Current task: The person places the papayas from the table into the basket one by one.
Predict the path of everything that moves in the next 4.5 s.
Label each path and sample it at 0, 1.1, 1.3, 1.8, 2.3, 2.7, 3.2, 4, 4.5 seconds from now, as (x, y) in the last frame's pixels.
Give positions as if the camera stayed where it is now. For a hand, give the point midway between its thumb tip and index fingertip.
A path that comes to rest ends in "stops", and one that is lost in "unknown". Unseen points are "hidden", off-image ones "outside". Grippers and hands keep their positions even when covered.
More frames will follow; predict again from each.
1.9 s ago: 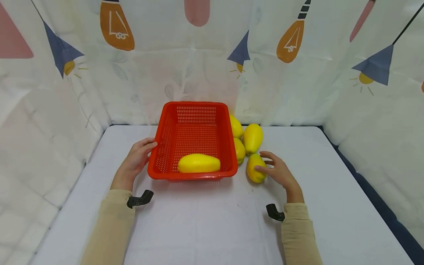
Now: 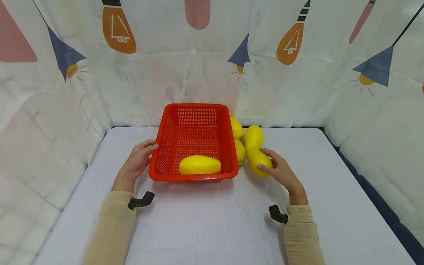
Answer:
small yellow papaya: (259, 162) (253, 151) (250, 149) (246, 149) (241, 149) (237, 148) (234, 148) (227, 148) (224, 149)
right hand: (253, 158) (247, 147) (245, 146) (240, 145) (234, 145) (230, 145) (226, 145) (219, 145) (217, 146)

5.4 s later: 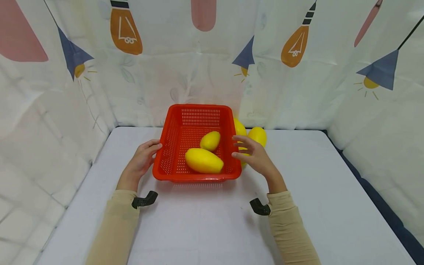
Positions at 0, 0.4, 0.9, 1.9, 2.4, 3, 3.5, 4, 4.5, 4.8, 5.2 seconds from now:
right hand: (226, 146) (230, 146) (235, 145) (246, 144) (248, 144) (251, 143) (253, 143) stops

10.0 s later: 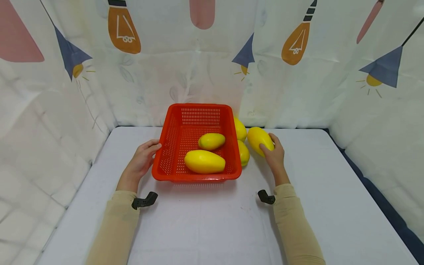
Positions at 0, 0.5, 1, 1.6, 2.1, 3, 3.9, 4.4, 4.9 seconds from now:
large yellow papaya: (260, 141) (260, 140) (260, 138) (258, 136) (255, 135) (251, 134) (247, 136) (244, 135) (240, 136)
right hand: (261, 139) (261, 138) (261, 137) (260, 135) (258, 133) (254, 133) (250, 134) (247, 135) (242, 136)

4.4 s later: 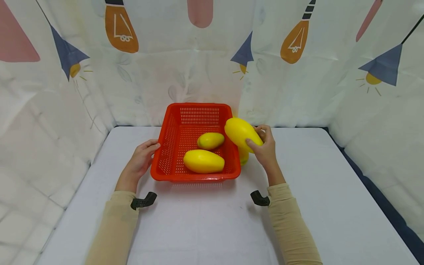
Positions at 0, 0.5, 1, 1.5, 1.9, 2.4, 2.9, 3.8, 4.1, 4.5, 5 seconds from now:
large yellow papaya: (243, 135) (239, 136) (236, 137) (232, 138) (229, 139) (201, 140) stops
right hand: (246, 135) (241, 136) (238, 136) (235, 137) (232, 139) (229, 141) (231, 138) (234, 140) (234, 140) (235, 142) (236, 145)

